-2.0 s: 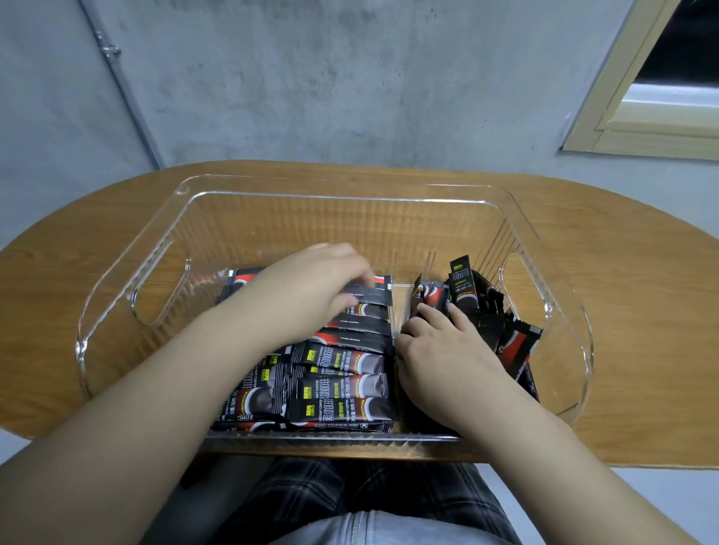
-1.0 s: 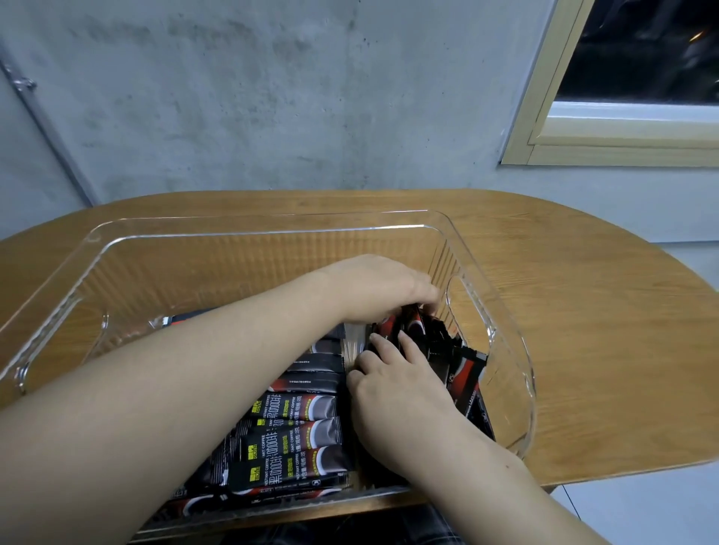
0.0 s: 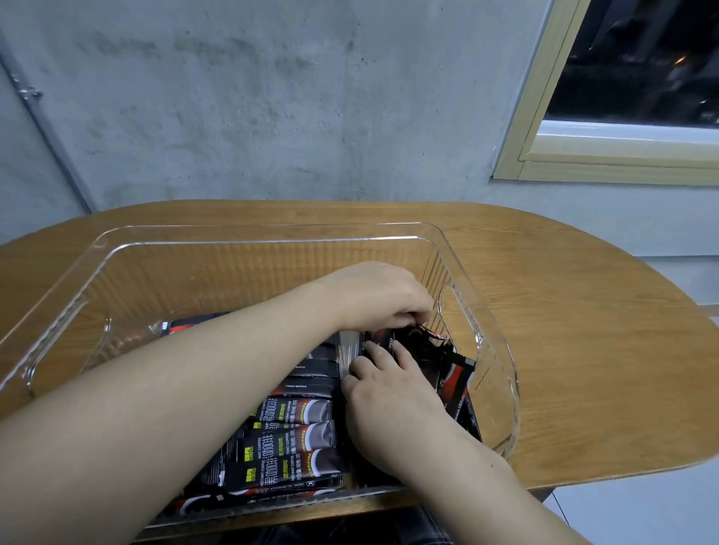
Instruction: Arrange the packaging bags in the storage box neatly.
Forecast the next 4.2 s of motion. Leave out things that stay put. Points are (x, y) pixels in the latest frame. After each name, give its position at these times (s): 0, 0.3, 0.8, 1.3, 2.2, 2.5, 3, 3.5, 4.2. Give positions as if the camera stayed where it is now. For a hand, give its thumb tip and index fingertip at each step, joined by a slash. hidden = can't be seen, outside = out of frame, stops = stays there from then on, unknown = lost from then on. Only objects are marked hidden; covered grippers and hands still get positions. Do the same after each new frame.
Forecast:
small bunch of black coffee sachets: (412, 328) (403, 305) (312, 299) (308, 299) (312, 328) (314, 328) (325, 322) (321, 324) (321, 329)
left hand: (415, 315)/(421, 318) (384, 273)/(388, 276) (285, 278)/(287, 281) (278, 274)/(288, 276) (298, 344)/(302, 350) (294, 345)/(290, 347) (323, 315)/(315, 304) (295, 309)/(288, 315) (318, 335)/(294, 333)
right hand: (339, 408)/(340, 356) (339, 408)/(337, 355) (343, 397)/(337, 358) (344, 396)/(337, 357) (347, 410)/(346, 377) (344, 394)/(337, 358) (365, 464)/(365, 416) (343, 400)/(339, 358) (341, 399)/(338, 357)

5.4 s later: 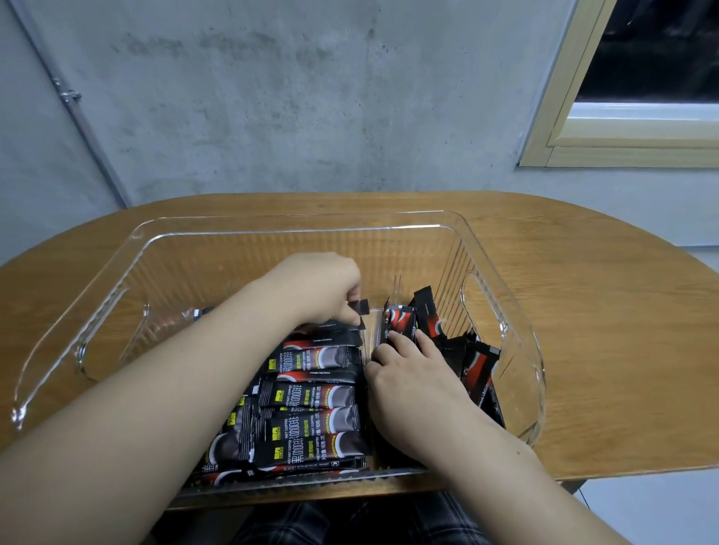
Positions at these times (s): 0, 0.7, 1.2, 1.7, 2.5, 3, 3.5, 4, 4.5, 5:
small bunch of black coffee sachets: (351, 312) (320, 329) stops
left hand: (363, 317)/(353, 298) (318, 369)/(337, 336) (333, 356)/(338, 335) (331, 367)/(334, 350) (320, 360)/(331, 345) (311, 348)/(322, 349) (306, 364)/(311, 356) (306, 371)/(303, 361) (328, 361)/(333, 341) (327, 357)/(330, 342)
right hand: (363, 385)/(364, 345) (370, 402)/(372, 363) (361, 383)/(355, 334) (364, 382)/(357, 338) (368, 383)/(364, 347) stops

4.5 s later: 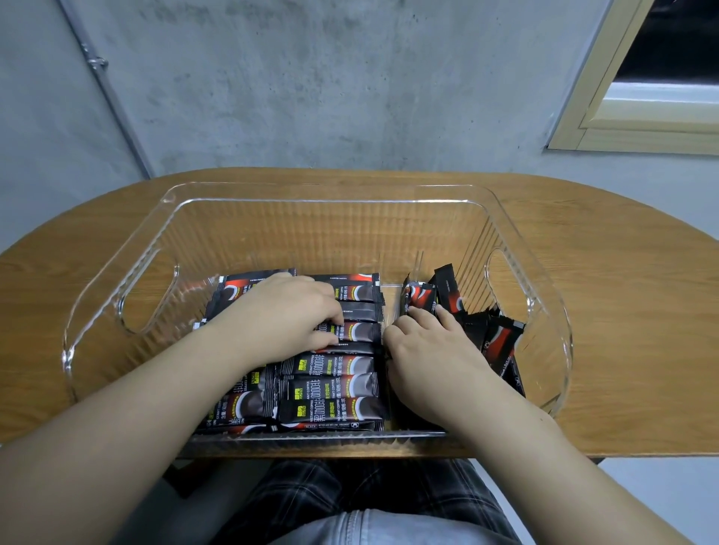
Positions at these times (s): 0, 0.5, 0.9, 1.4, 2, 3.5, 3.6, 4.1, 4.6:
black and red coffee sachet: (448, 291) (448, 291) (448, 291) (451, 298) (353, 299) (339, 339) stops
black coffee sachet: hidden hidden hidden hidden hidden (405, 292) (405, 292) (411, 273) (333, 350)
left hand: (349, 330)/(354, 312) (348, 326)/(351, 313) (365, 301)/(367, 288) (434, 274)/(463, 281) (340, 288)/(345, 291) (365, 315)/(368, 308) (382, 289)/(391, 282) (401, 258)/(409, 264) (326, 336)/(326, 344)
right hand: (387, 352)/(383, 320) (385, 350)/(381, 320) (384, 349)/(381, 320) (396, 418)/(406, 362) (384, 355)/(381, 321) (382, 355)/(381, 324) (382, 356)/(380, 322) (382, 354)/(380, 318) (385, 351)/(382, 321)

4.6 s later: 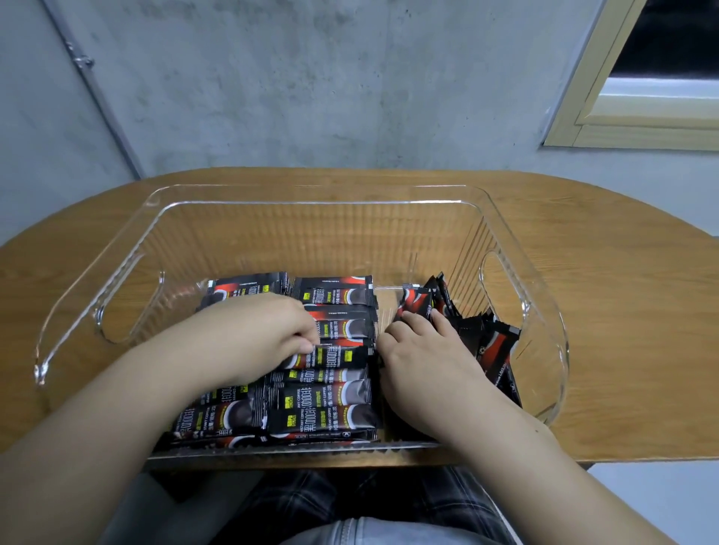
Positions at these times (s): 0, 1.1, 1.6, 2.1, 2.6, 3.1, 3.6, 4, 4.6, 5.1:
pair of black and red coffee sachets: (415, 302) (415, 302) (421, 293) (386, 258) (314, 376) (308, 392) (313, 403) (311, 409) (327, 418) (327, 418)
left hand: (317, 342)/(318, 350) (405, 296)/(437, 283) (425, 269)/(437, 274) (365, 210)/(383, 208) (275, 334)/(296, 337) (269, 365)/(293, 353) (308, 391)/(312, 364) (305, 393)/(322, 370) (312, 362)/(326, 330) (388, 371)/(385, 375)
right hand: (378, 356)/(375, 325) (384, 405)/(392, 367) (388, 400)/(396, 361) (378, 362)/(374, 324) (382, 357)/(378, 323) (381, 358)/(377, 325) (381, 357)/(377, 325) (380, 356)/(379, 330) (393, 352)/(395, 346) (412, 345)/(387, 327)

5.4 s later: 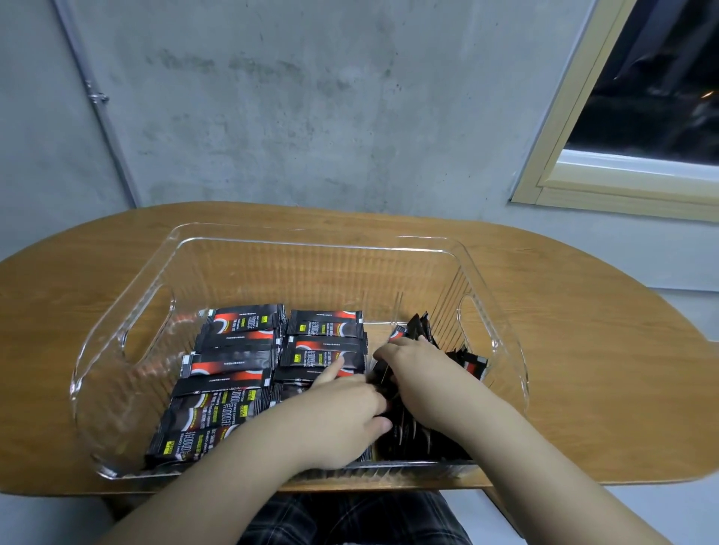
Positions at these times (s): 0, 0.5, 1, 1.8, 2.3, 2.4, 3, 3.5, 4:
large bundle of black coffee sachets: (418, 416) (418, 416) (418, 416) (432, 393) (435, 387) (435, 386) (434, 383) (436, 382) (429, 373)
left hand: (384, 412)/(365, 422) (403, 400)/(402, 392) (406, 371)/(411, 373) (475, 373)/(404, 332) (474, 401)/(408, 329) (471, 401)/(401, 328) (469, 391)/(390, 340) (462, 375)/(406, 328) (449, 374)/(418, 318)
right hand: (402, 373)/(374, 350) (452, 322)/(419, 321) (482, 317)/(429, 315) (483, 317)/(430, 315) (478, 315)/(429, 315) (479, 317)/(427, 316) (477, 319)/(423, 315) (485, 321)/(427, 312) (493, 319)/(433, 307)

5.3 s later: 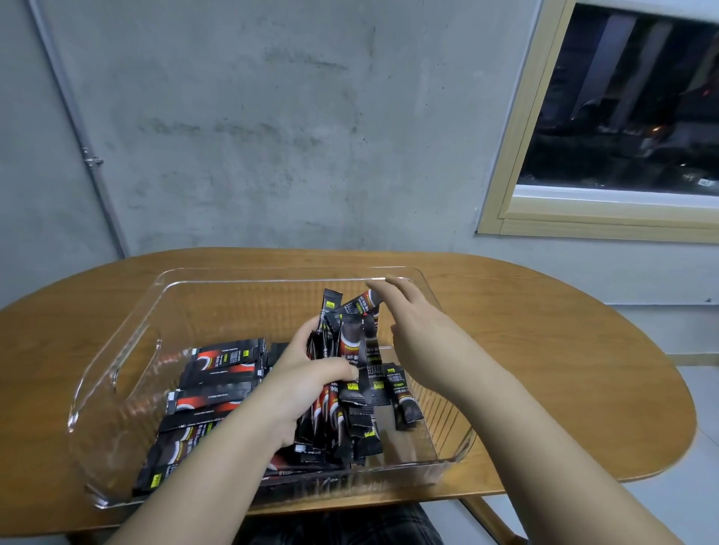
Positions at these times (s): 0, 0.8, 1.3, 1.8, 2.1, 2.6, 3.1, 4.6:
large bundle of black coffee sachets: (336, 384) (290, 386) (245, 388) (269, 395) (268, 393) (197, 376) (216, 364) (210, 352)
two loose black coffee sachets: (366, 315) (355, 326) (380, 407) (377, 426) (377, 426) (377, 426) (377, 426) (351, 396)
black coffee sachet: hidden (322, 356) (280, 356) (308, 370) (373, 372) (353, 419) (341, 401) (356, 415)
black coffee sachet: hidden hidden (359, 320) (359, 320) (359, 320) (359, 320) (329, 311) (342, 321)
left hand: (368, 371)/(335, 311) (307, 377)/(292, 308) (260, 380)/(250, 313) (279, 393)/(281, 321) (285, 386)/(279, 314) (218, 380)/(219, 317) (237, 345)/(208, 298) (240, 344)/(194, 276)
right hand: (409, 332)/(368, 276) (380, 315)/(385, 324) (402, 380)/(393, 374) (299, 333)/(300, 317) (374, 329)/(370, 325) (347, 395)/(351, 373) (340, 348)/(329, 314) (361, 379)/(331, 368)

